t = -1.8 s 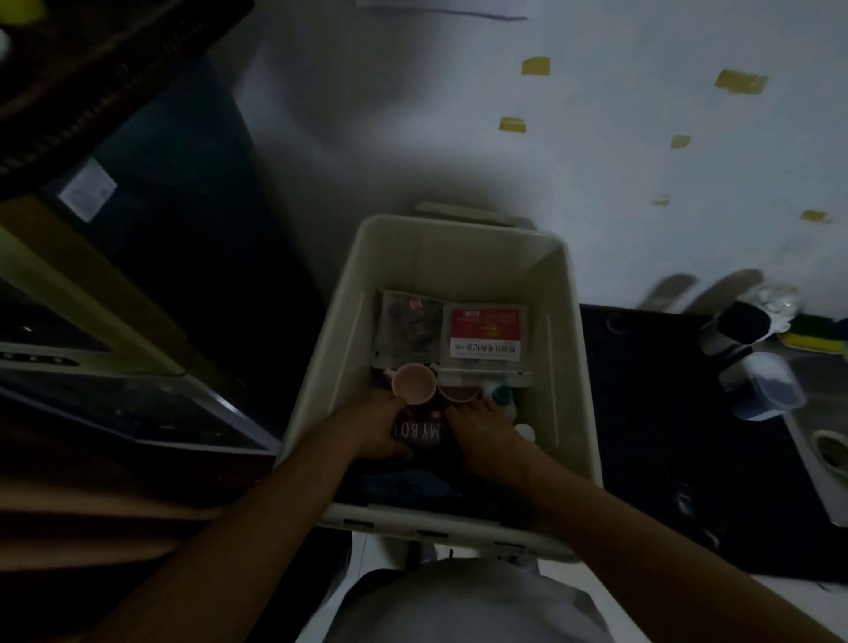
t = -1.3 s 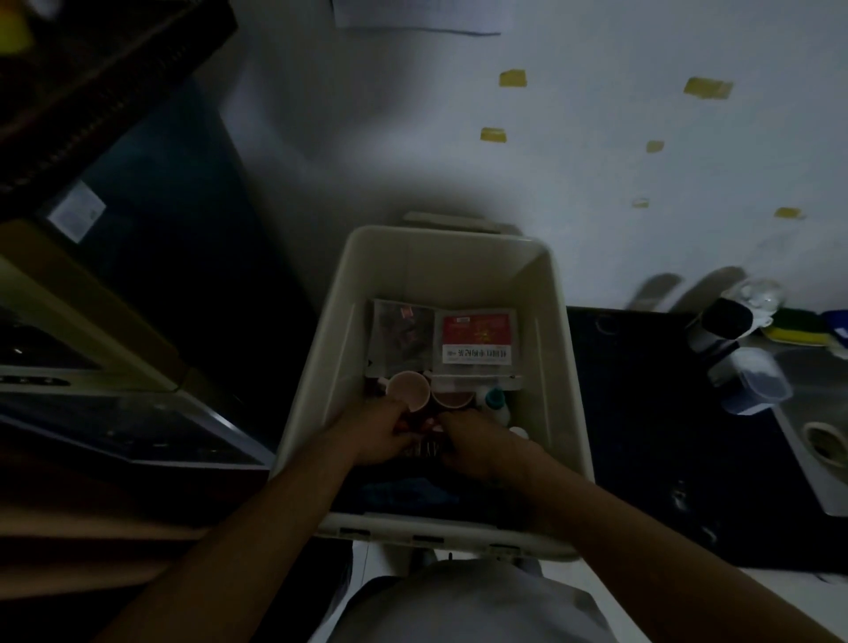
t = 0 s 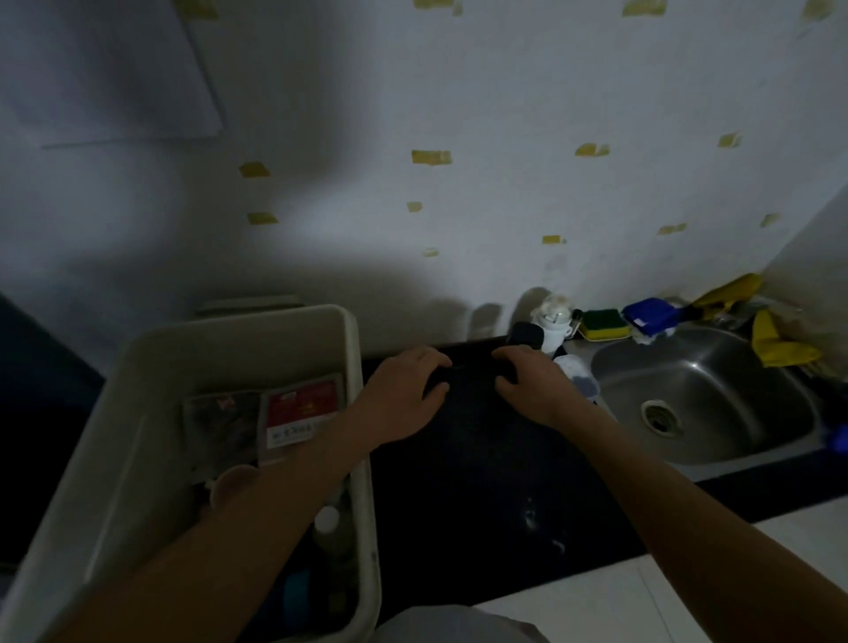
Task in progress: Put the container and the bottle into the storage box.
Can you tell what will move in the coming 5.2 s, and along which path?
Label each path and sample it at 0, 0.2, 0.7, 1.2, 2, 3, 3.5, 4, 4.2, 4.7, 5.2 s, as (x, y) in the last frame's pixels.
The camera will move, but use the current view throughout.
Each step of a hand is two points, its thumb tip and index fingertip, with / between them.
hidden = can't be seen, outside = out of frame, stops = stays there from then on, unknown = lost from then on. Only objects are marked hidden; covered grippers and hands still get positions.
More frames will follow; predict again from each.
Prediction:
clear bottle with black cap: (523, 338) (523, 338) (523, 338) (528, 343) (426, 289) (239, 472) (252, 505) (256, 509) (256, 509) hidden hidden
left hand: (446, 382)/(448, 359) (464, 379)/(465, 358) (485, 377)/(482, 358) (490, 373)/(486, 357) (412, 318)/(393, 267) (229, 502)/(233, 441) (238, 516)/(246, 476) (236, 505)/(245, 464) (240, 487)/(250, 448) (313, 413)/(320, 377) (442, 390)/(446, 355)
right hand: (498, 379)/(494, 353) (518, 371)/(514, 344) (527, 358)/(521, 316) (522, 360)/(520, 331) (436, 310)/(444, 253) (258, 500)/(258, 439) (265, 518)/(268, 477) (256, 505)/(260, 476) (249, 485)/(256, 456) (331, 402)/(330, 374) (468, 383)/(465, 353)

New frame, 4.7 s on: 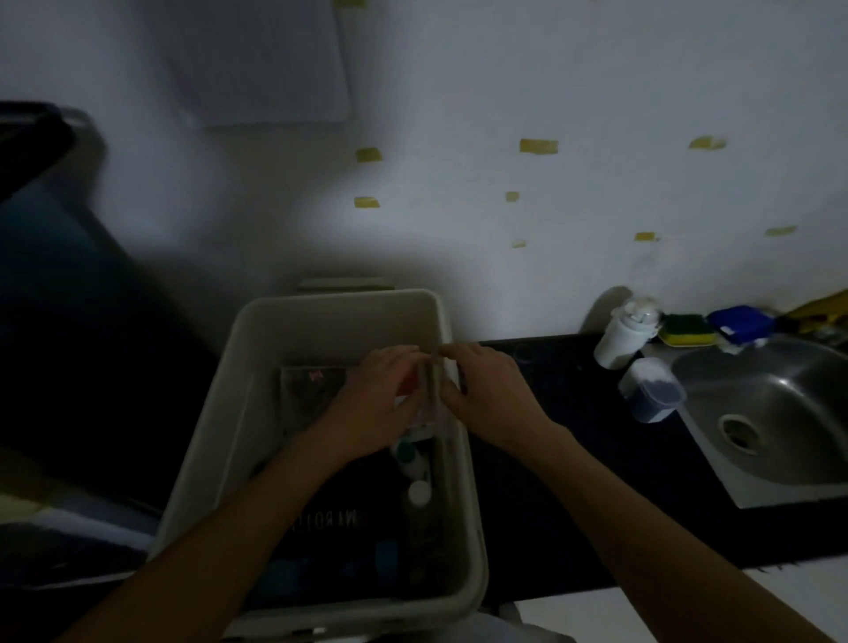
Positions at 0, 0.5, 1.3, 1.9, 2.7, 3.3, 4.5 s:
plastic container with teal label: (652, 390) (652, 390) (651, 378) (641, 377) (605, 347) (498, 292) (314, 399)
left hand: (422, 389)/(427, 356) (546, 378)/(548, 344) (652, 399)/(646, 374) (627, 404)/(624, 384) (629, 342)/(598, 341) (502, 274)/(495, 273) (292, 407)/(290, 390)
right hand: (441, 379)/(438, 354) (573, 374)/(567, 344) (668, 395)/(675, 370) (649, 390)/(665, 382) (626, 362)/(652, 350) (515, 318)/(534, 259) (307, 430)/(322, 371)

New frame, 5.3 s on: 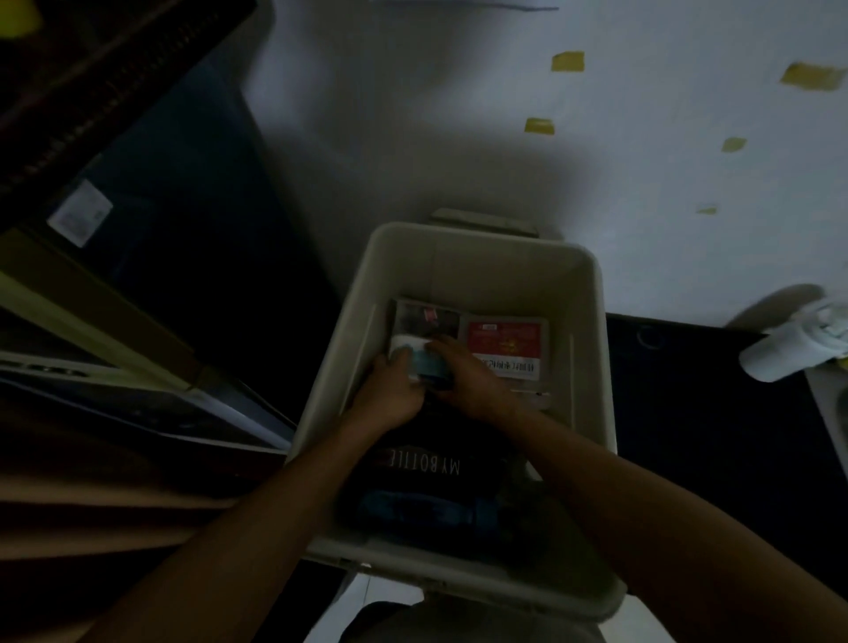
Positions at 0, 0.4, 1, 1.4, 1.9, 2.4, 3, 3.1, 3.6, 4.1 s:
plastic container with teal label: (420, 361) (419, 360) (401, 362) stops
white bottle with clear cap: (794, 343) (794, 343) (794, 343) (794, 343) (794, 343) (794, 343) (794, 343) (794, 343) (787, 351) (776, 353)
left hand: (419, 385)/(410, 353) (416, 396)/(413, 354) (428, 411)/(417, 359) (466, 393)/(465, 339) (600, 355)/(599, 300) (749, 358)/(747, 301) outside (847, 363)/outside (833, 363)/(840, 308) (817, 372)/(816, 315)
right hand: (430, 392)/(428, 346) (433, 411)/(427, 362) (436, 424)/(426, 381) (490, 397)/(483, 349) (618, 356)/(605, 306) (759, 352)/(752, 304) (839, 351)/(847, 310) (837, 353)/outside (821, 357)/(834, 315) (828, 361)/(815, 331)

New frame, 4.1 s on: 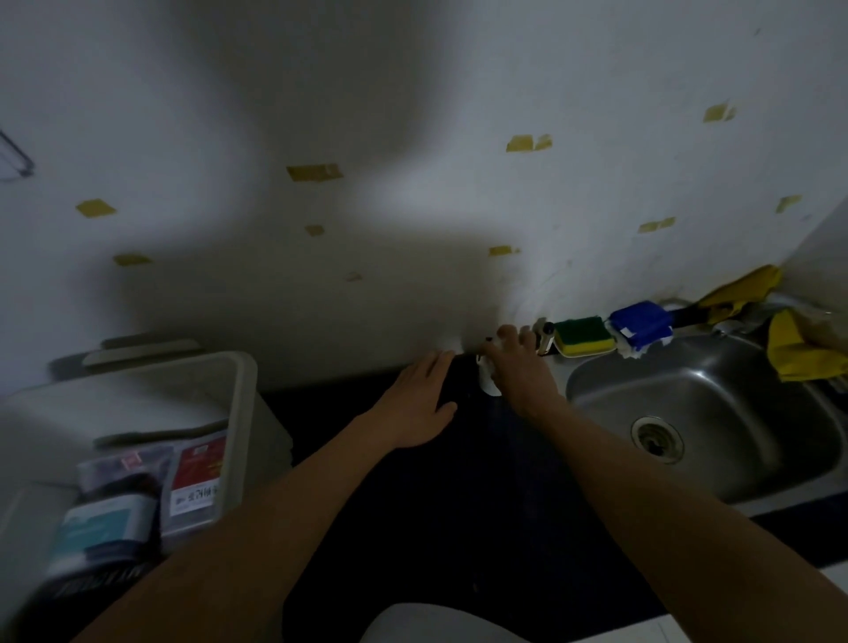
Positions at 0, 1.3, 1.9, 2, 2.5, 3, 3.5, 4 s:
white bottle with clear cap: (496, 367) (215, 372) (48, 525) (49, 536) (101, 541) (119, 536) (114, 541) (80, 562)
left hand: (456, 402)/(447, 347) (235, 399)/(189, 318) (58, 521)/(45, 462) (60, 531)/(52, 473) (98, 507)/(100, 486) (109, 507)/(123, 502) (111, 523)/(115, 493) (91, 576)/(93, 521)
right hand: (500, 374)/(485, 349) (180, 375)/(142, 323) outside/(4, 417) (14, 515)/(24, 425) (78, 581)/(100, 487) (94, 580)/(146, 481) (99, 567)/(144, 484) (86, 573)/(106, 498)

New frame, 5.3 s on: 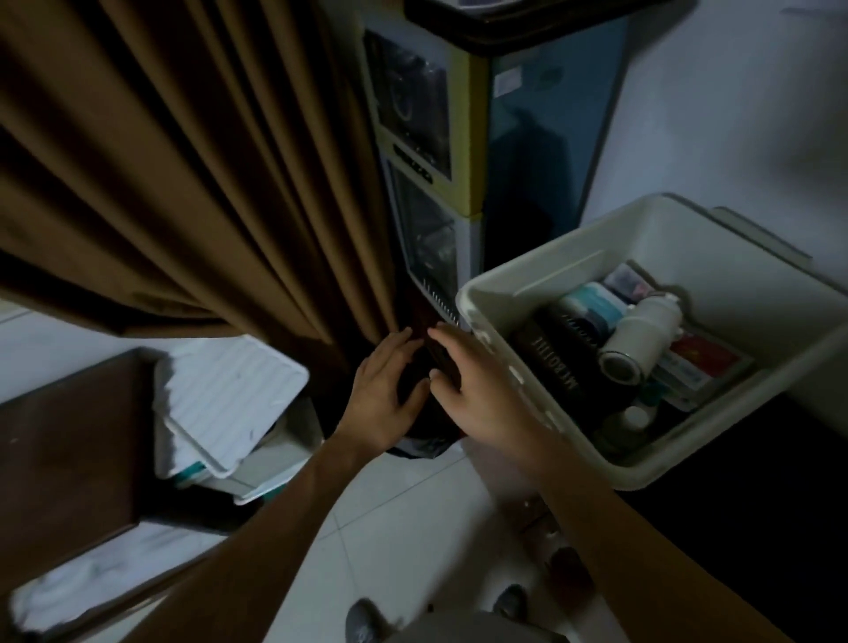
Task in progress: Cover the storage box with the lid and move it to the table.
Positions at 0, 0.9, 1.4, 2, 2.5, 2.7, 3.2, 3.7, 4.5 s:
white ribbed storage box lid: (232, 398) (232, 398) (232, 398) (227, 392) (229, 394) (226, 397) (222, 422) (307, 433) (497, 383)
left hand: (427, 381)/(421, 342) (133, 458)/(128, 424) (174, 429)/(174, 414) (208, 436)/(210, 418) (201, 446)/(206, 432) (195, 438)/(199, 422) (189, 432)/(201, 407) (260, 455)/(284, 419) (491, 385)/(514, 346)
right hand: (431, 369)/(432, 326) (172, 437)/(171, 409) (212, 413)/(208, 403) (247, 417)/(268, 409) (242, 415)/(245, 419) (237, 413)/(242, 419) (250, 447)/(261, 448) (382, 483)/(387, 477) (693, 446)/(692, 450)

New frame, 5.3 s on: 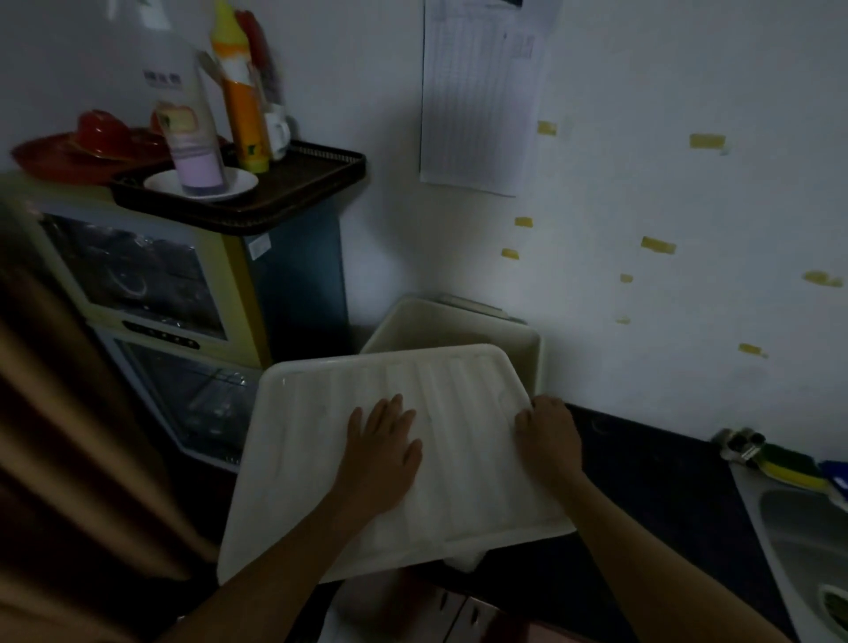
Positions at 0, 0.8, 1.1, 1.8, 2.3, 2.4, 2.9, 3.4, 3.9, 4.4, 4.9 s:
white ribbed storage box lid: (398, 457) (444, 413) (448, 410) (458, 407) (458, 417) (458, 419) (455, 405) (454, 400) (452, 405) (458, 404) (487, 409)
left hand: (417, 437)/(410, 405) (465, 389)/(437, 373) (481, 387)/(445, 368) (487, 386)/(460, 361) (475, 398)/(452, 382) (471, 400)/(452, 385) (465, 391)/(444, 376) (466, 387)/(442, 373) (466, 389)/(442, 375) (469, 395)/(449, 379) (484, 404)/(478, 386)
right hand: (527, 412)/(528, 416) (511, 339)/(508, 330) (495, 322)/(493, 321) (476, 317)/(478, 306) (481, 321)/(486, 312) (477, 326)/(486, 321) (475, 311)/(487, 299) (467, 306)/(479, 298) (474, 318)/(477, 309) (496, 324)/(497, 313) (556, 350)/(561, 343)

